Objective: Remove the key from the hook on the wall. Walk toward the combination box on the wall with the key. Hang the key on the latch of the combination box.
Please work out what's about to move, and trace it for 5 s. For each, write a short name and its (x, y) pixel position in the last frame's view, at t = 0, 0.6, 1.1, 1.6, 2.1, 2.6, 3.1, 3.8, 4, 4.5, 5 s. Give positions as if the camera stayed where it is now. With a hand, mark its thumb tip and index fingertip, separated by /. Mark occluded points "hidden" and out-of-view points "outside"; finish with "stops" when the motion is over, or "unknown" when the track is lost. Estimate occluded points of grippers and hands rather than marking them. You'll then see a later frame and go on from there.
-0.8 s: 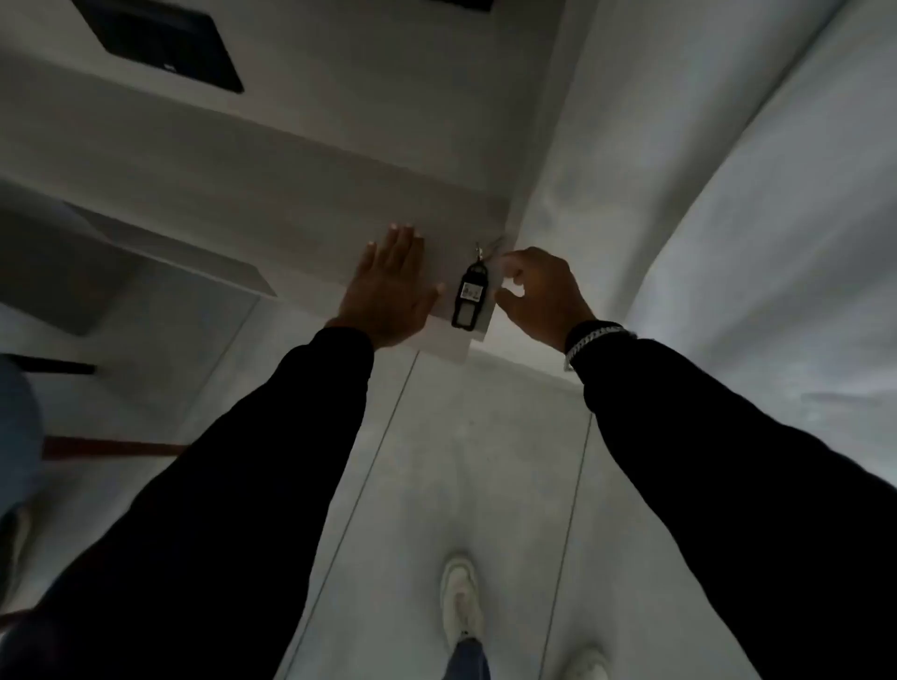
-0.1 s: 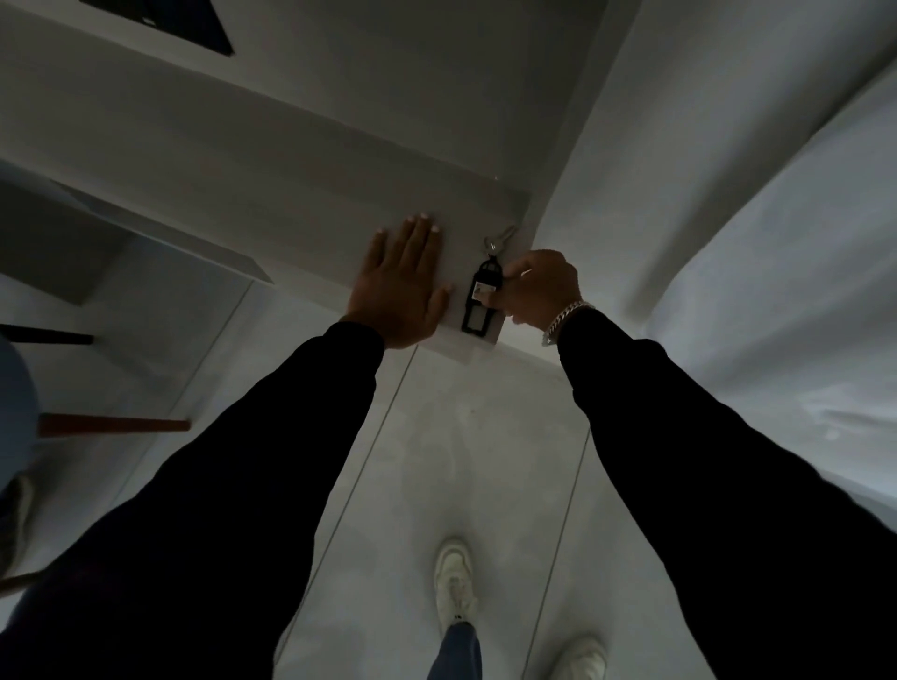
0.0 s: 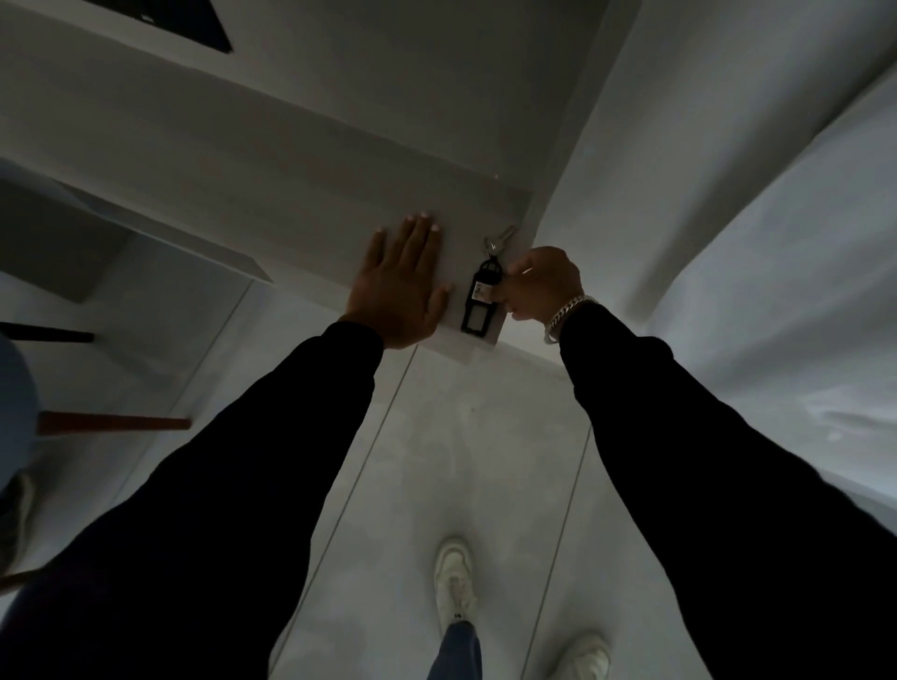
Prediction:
black key tag with white label and keys: (484, 294) (499, 290) (621, 330) outside outside outside hidden hidden hidden hidden hidden
left hand: (446, 283)/(427, 230) (446, 282)/(429, 228) (522, 317)/(501, 256) outside outside outside unknown
right hand: (479, 292)/(504, 292) (504, 275)/(510, 280) (634, 307)/(627, 305) outside outside outside unknown

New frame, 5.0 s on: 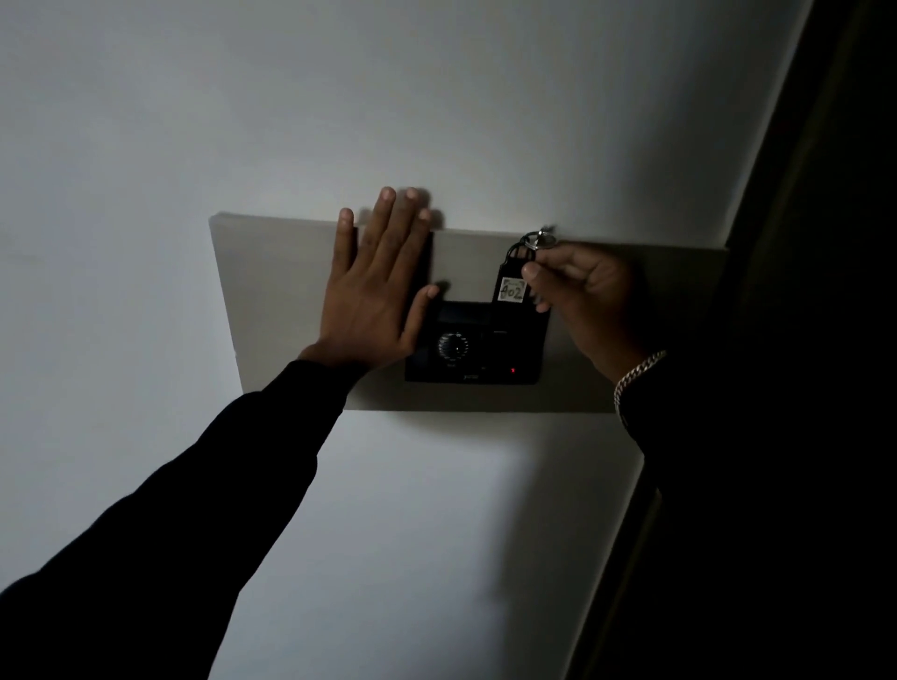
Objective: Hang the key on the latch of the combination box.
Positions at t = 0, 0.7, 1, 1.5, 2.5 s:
black key tag with white label and keys: (513, 289) (501, 307) stops
right hand: (530, 267)/(533, 260) (514, 292)/(535, 289) (537, 294)/(538, 272) (534, 279)/(528, 265) (523, 261)/(512, 256)

